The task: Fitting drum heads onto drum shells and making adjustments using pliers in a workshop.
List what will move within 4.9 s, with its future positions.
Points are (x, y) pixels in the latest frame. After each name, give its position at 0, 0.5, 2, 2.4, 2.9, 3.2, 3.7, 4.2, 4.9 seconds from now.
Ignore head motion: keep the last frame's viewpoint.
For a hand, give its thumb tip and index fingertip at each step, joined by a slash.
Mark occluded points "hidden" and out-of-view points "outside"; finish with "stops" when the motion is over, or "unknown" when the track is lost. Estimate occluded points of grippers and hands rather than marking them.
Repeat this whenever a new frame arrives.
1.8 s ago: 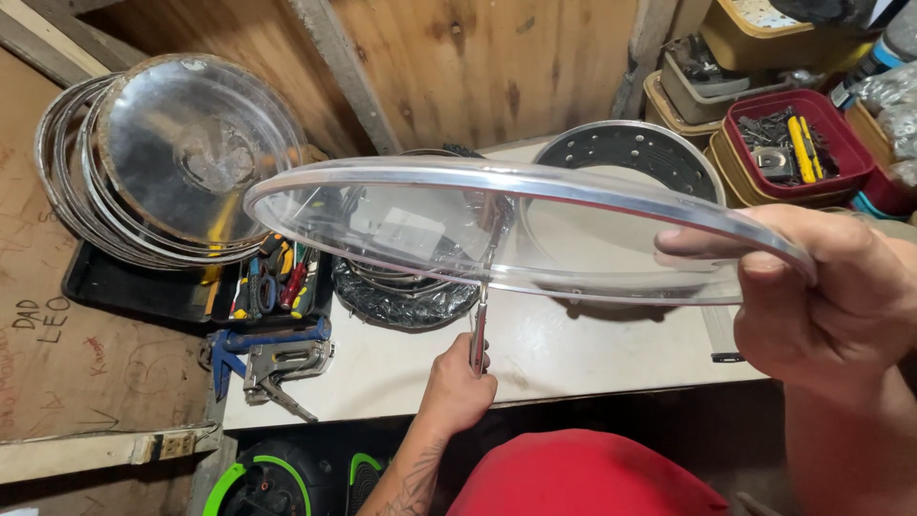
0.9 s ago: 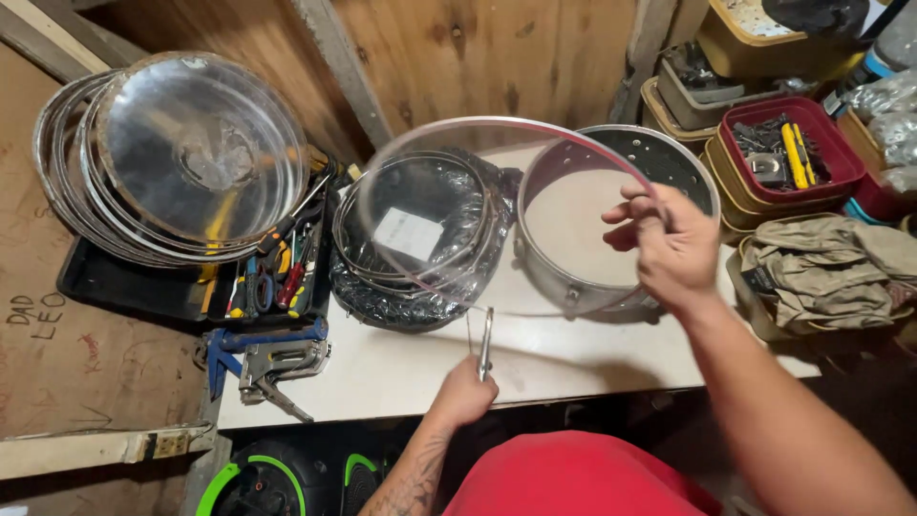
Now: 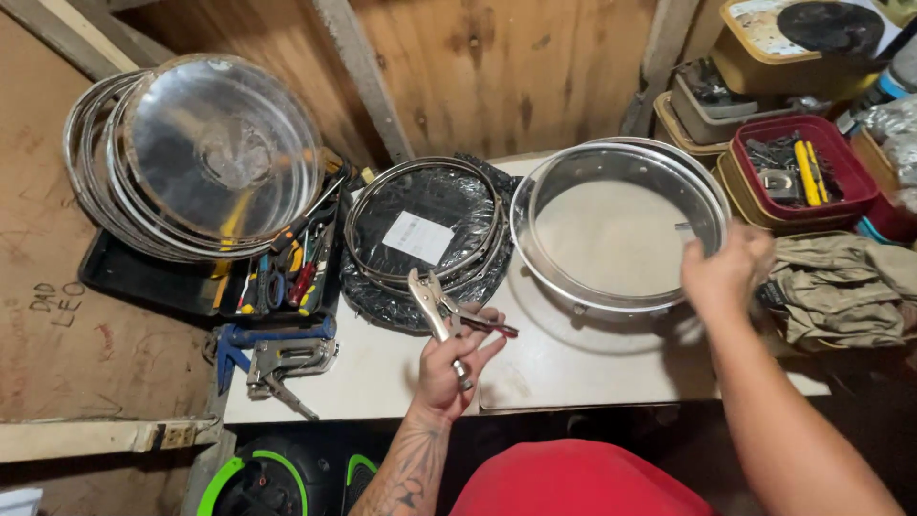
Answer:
clear drum head with metal rim: (619, 226) (619, 225) (631, 193) (596, 123) (596, 123) (597, 125) (595, 125) (591, 129) (635, 221)
silver locking pliers: (443, 320) (435, 315) (488, 343) (513, 347) (507, 333) (507, 331) (506, 327) (509, 327) (460, 326)
left hand: (474, 339)/(478, 308) (486, 323)/(462, 289) (507, 395)/(504, 349) (514, 405)/(523, 354) (507, 385)/(511, 331) (508, 383)/(513, 352) (507, 379)/(512, 340) (510, 377)/(514, 360) (464, 353)/(488, 323)
right hand: (694, 242)/(728, 225) (515, 341)/(503, 386) (731, 230)/(738, 232) (779, 173)/(779, 156) (825, 182)/(838, 172) (826, 191)/(837, 182) (822, 196)/(833, 183) (801, 188)/(805, 178) (746, 242)/(741, 240)

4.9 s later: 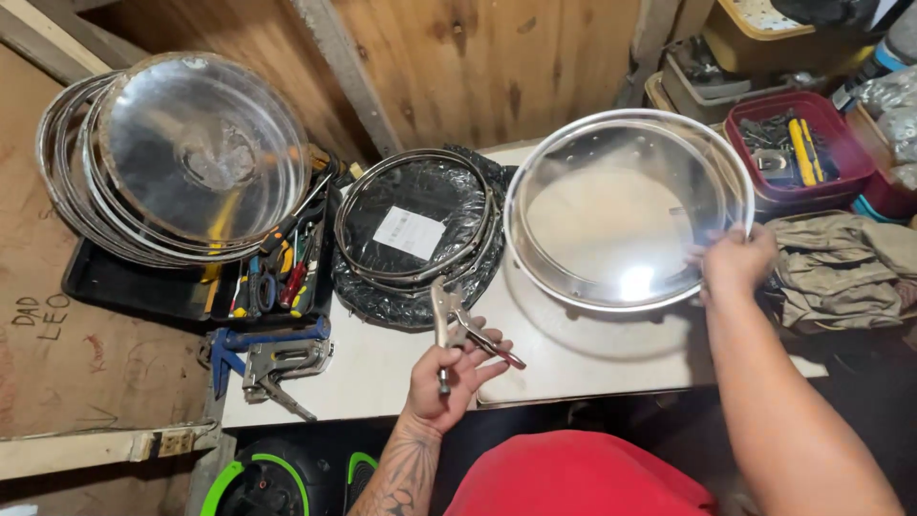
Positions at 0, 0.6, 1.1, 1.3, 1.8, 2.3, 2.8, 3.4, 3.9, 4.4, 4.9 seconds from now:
clear drum head with metal rim: (629, 211) (631, 225) (631, 225) (631, 225) (631, 225) (646, 153) (582, 113) (577, 129) (566, 151) (556, 159) (541, 171)
silver locking pliers: (453, 328) (441, 308) (447, 309) (449, 309) (450, 326) (497, 344) (518, 342) (521, 333) (520, 332) stops
left hand: (458, 356)/(482, 323) (487, 316)/(464, 287) (497, 308)/(466, 286) (501, 310)/(469, 287) (462, 318)/(473, 314) (514, 400)/(517, 349) (520, 401)/(529, 336) (521, 390)/(535, 337) (519, 386)/(531, 343) (520, 386)/(529, 350) (519, 384)/(528, 359)
right hand: (742, 228)/(737, 225) (533, 335)/(526, 332) (509, 354)/(512, 347) (507, 354)/(518, 346) (680, 255)/(737, 238) (765, 206)/(747, 206) (804, 174)/(772, 166) (812, 190)/(780, 180) (806, 205)/(779, 194) (803, 211)/(771, 198) (779, 218)/(751, 212)

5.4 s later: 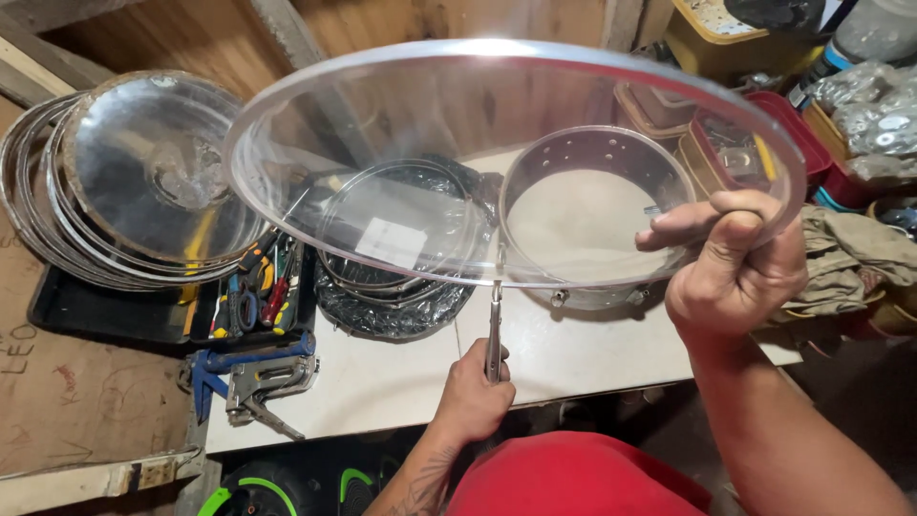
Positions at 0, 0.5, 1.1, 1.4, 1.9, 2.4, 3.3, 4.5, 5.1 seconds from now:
clear drum head with metal rim: (513, 163) (508, 172) (501, 175) (503, 172) (504, 178) (586, 224) (584, 228) (595, 163) (531, 132)
silver locking pliers: (494, 331) (498, 330) (498, 329) (496, 329) (499, 345) (448, 335) (436, 315) (515, 353) (517, 351)
left hand: (499, 386)/(506, 361) (506, 388)/(511, 351) (505, 385)/(512, 356) (502, 385)/(510, 360) (504, 396)/(509, 383) (463, 341)/(465, 331) (481, 309)/(458, 305) (518, 411)/(529, 365) (521, 410)/(529, 382)
right hand: (745, 211)/(719, 203) (740, 212)/(713, 205) (729, 218)/(707, 210) (734, 219)/(710, 208) (632, 196)/(622, 190) (685, 238)/(679, 242) (492, 341)/(490, 361) (718, 218)/(705, 220) (722, 200)/(703, 201)

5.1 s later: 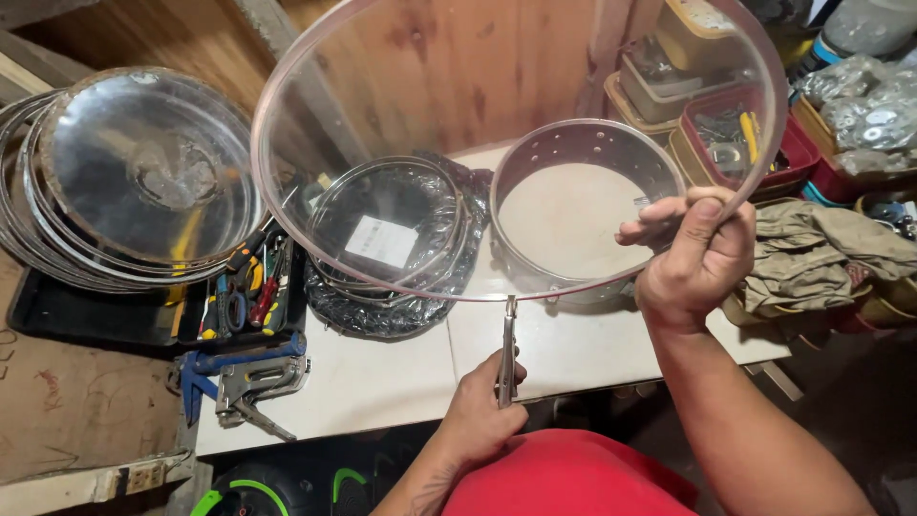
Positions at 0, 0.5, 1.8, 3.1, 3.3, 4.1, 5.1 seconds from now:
clear drum head with metal rim: (519, 132) (510, 135) (444, 246) (427, 307) (420, 320) (420, 319) (428, 277)
silver locking pliers: (509, 351) (513, 348) (480, 341) (474, 342) (478, 344) (477, 341) (470, 332)
left hand: (513, 411)/(521, 382) (516, 404)/(521, 383) (494, 374)/(488, 359) (477, 374)/(485, 353) (477, 380)/(488, 362) (487, 365)/(487, 359) (484, 358)/(479, 360)
right hand: (712, 199)/(693, 199) (707, 208)/(690, 206) (603, 267)/(605, 280) (632, 316)/(609, 289) (618, 313)/(601, 297) (620, 317)/(603, 294) (645, 288)/(626, 285)

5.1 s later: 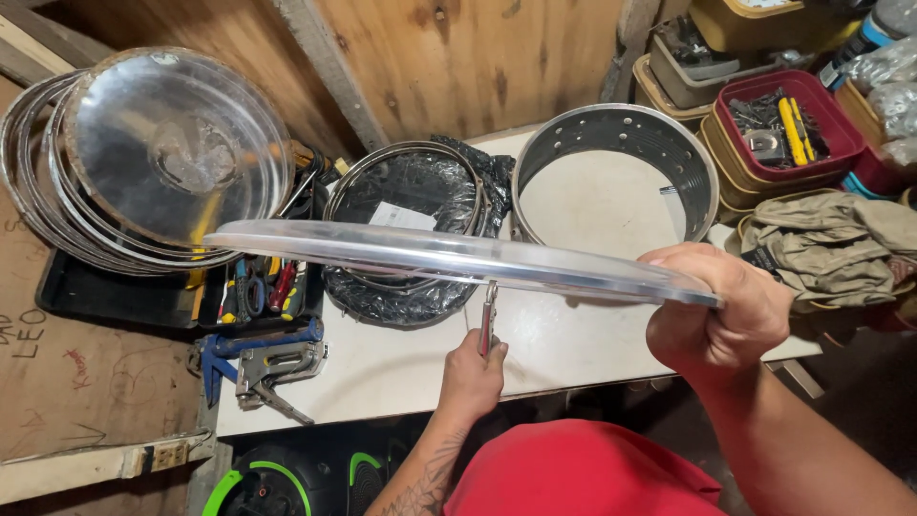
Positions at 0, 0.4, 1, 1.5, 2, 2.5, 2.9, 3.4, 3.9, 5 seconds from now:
clear drum head with metal rim: (461, 261) (465, 257) (489, 221) (602, 195) (607, 203) (609, 204) (609, 204) (609, 204) (609, 204) (573, 98)
silver locking pliers: (487, 320) (491, 316) (496, 330) (452, 331) (431, 308) (434, 295) (432, 295) (433, 292) (433, 307) (526, 342)
left hand: (502, 346)/(496, 348) (500, 351)/(500, 338) (492, 367)/(493, 359) (476, 353)/(474, 322) (436, 309)/(446, 288) (452, 292)/(436, 270) (451, 291)/(431, 266) (455, 290)/(436, 268) (440, 301)/(448, 294) (521, 401)/(536, 365)
right hand: (685, 276)/(661, 274) (681, 278)/(660, 271) (641, 232)/(609, 259) (705, 189)/(687, 206) (700, 219)/(724, 209) (498, 351)/(492, 345) (491, 349)/(492, 340) (492, 347)/(499, 333) (559, 298)/(556, 298) (734, 168)/(747, 173)

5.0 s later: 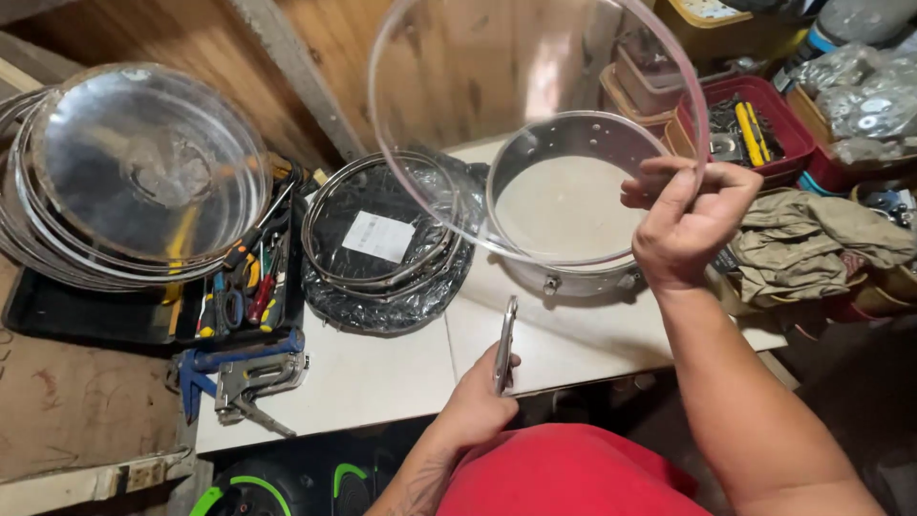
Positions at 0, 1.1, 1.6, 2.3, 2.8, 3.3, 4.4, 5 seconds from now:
clear drum head with metal rim: (537, 106) (492, 136) (488, 142) (470, 171) (471, 179) (443, 219) (454, 202) (440, 219)
silver locking pliers: (506, 345) (497, 331) (496, 329) (489, 322) (475, 319) (464, 318) (464, 318) (472, 320)
left hand: (502, 404)/(516, 367) (499, 386)/(506, 351) (497, 386)/(505, 347) (497, 361)/(501, 352) (483, 361)/(486, 351) (472, 369)/(476, 337) (470, 363)/(476, 346) (475, 369)/(481, 336)
right hand: (690, 170)/(702, 174) (708, 201)/(727, 213) (707, 202)/(724, 211) (687, 222)/(710, 230) (661, 212)/(685, 191) (621, 217)/(589, 248) (633, 219)/(603, 238) (621, 225)/(585, 244)

